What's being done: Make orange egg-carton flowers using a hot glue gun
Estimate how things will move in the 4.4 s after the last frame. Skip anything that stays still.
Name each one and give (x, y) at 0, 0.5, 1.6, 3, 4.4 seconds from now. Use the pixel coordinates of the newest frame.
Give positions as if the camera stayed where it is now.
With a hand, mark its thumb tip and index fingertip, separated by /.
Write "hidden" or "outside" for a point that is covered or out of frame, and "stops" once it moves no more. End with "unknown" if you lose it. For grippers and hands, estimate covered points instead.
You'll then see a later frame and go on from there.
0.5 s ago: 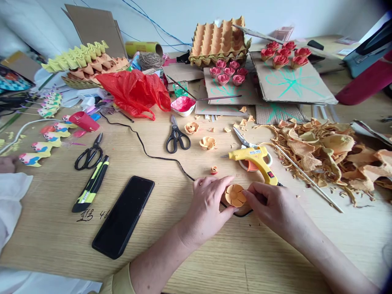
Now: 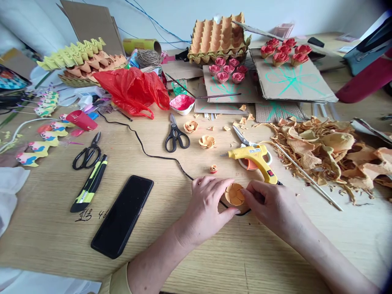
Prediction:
orange egg-carton flower: (235, 194) (235, 194) (234, 193) (241, 200) (241, 204)
left hand: (236, 207)/(235, 182) (236, 203)/(237, 183) (237, 203)/(234, 181) (237, 208)/(238, 182) (240, 199)/(246, 187)
right hand: (243, 191)/(256, 206) (242, 190)/(254, 206) (244, 193)/(233, 186) (248, 194)/(245, 196) (246, 194)/(243, 197)

